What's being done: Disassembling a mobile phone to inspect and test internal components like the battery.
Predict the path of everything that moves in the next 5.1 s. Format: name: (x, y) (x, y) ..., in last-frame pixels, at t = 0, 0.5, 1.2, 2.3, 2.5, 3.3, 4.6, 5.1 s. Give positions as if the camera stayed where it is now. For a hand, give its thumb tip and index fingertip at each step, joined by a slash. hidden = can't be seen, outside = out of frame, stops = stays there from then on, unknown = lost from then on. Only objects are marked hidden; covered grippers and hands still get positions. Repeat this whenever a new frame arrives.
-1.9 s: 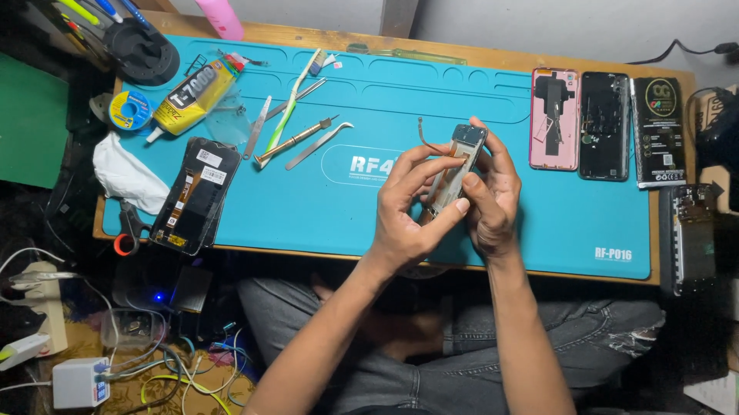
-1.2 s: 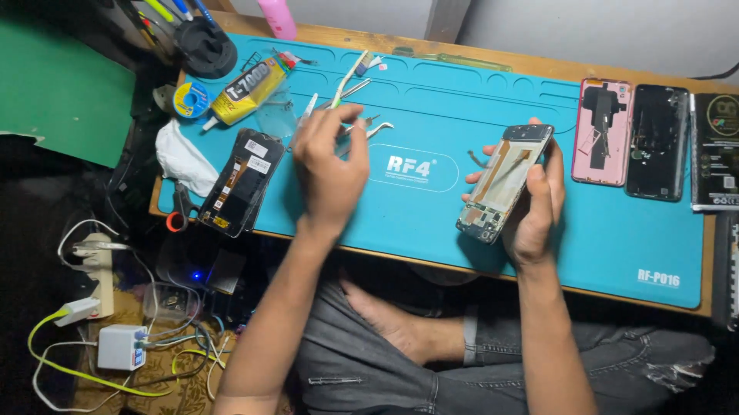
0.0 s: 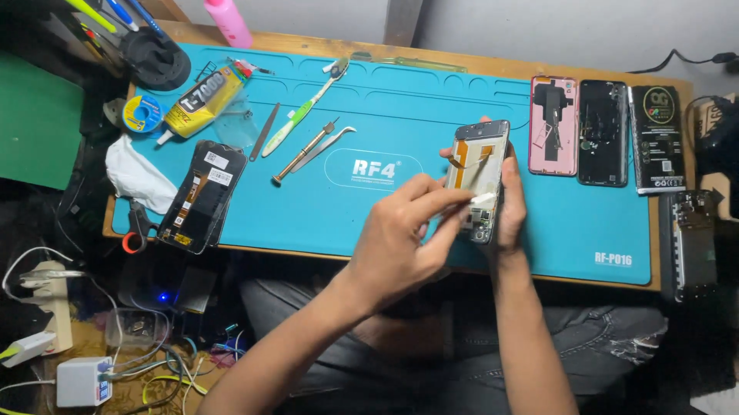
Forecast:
opened phone body with orange flex cables: (478, 179) (469, 191) (473, 197) (470, 201) (467, 201) (448, 201) (435, 214) (435, 204)
straight metal tweezers: (473, 201) (453, 167) (454, 171) (461, 172) (460, 171) (419, 180) (417, 183) (404, 181)
left hand: (459, 220)/(469, 198) (455, 171)/(451, 166) (449, 172)/(445, 172) (460, 174)/(456, 173) (465, 172)/(460, 173) (441, 175)/(447, 166) (427, 182)/(430, 180) (419, 173)/(420, 172)
right hand: (505, 162)/(486, 119) (498, 160)/(482, 128) (499, 168)/(462, 137) (497, 173)/(470, 133) (493, 174)/(469, 133) (471, 181)/(460, 137) (452, 193)/(451, 156) (440, 203)/(438, 170)

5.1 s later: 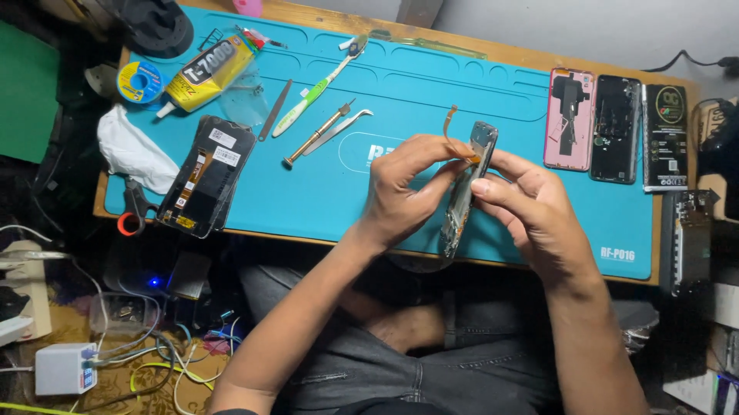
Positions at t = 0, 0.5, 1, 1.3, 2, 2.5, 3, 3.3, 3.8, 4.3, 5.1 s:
opened phone body with orange flex cables: (468, 190) (485, 171) (486, 168) (485, 167) (476, 178) (472, 191) (485, 180) (490, 171) (492, 161) (495, 158) (493, 170)
straight metal tweezers: (457, 165) hidden hidden hidden (247, 86) stops
clear plastic sheet: (244, 104) (247, 86) (251, 69) (259, 66) (376, 130) (413, 127) (400, 126) (383, 142) (438, 152) (453, 146) (434, 149)
left hand: (464, 157)/(470, 156) (281, 88)/(262, 71) (253, 92)/(214, 56) (266, 76)/(259, 74) (392, 150)/(391, 143) (427, 144)/(428, 142) (415, 147)/(417, 145) (409, 160)/(406, 156) (457, 174)/(450, 174) (462, 166)/(456, 162) (458, 176)/(423, 170)
right hand: (478, 190)/(471, 155) (500, 170)/(487, 136) (496, 171)/(492, 138) (478, 174)/(490, 137) (474, 204)/(482, 144) (484, 200)/(467, 157) (485, 200)/(486, 139) (474, 194)/(497, 143) stops

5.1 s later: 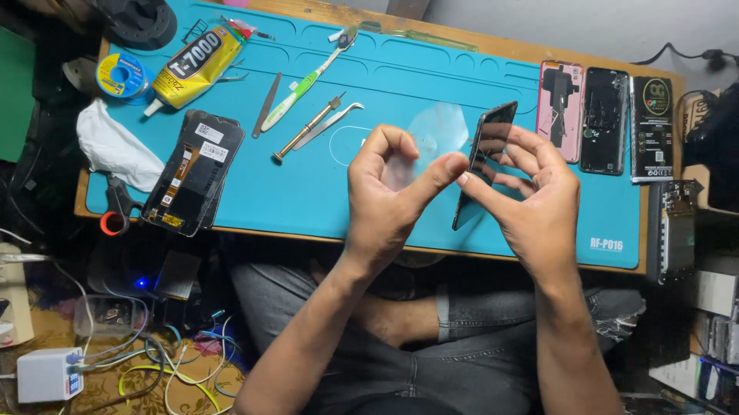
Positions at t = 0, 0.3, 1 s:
clear plastic sheet: (427, 141) (434, 148) (450, 163)
left hand: (453, 168)/(416, 163) (431, 166)/(411, 128) (453, 176)/(454, 154)
right hand: (463, 184)/(492, 134) (472, 182)/(507, 130) (467, 183)/(503, 130)

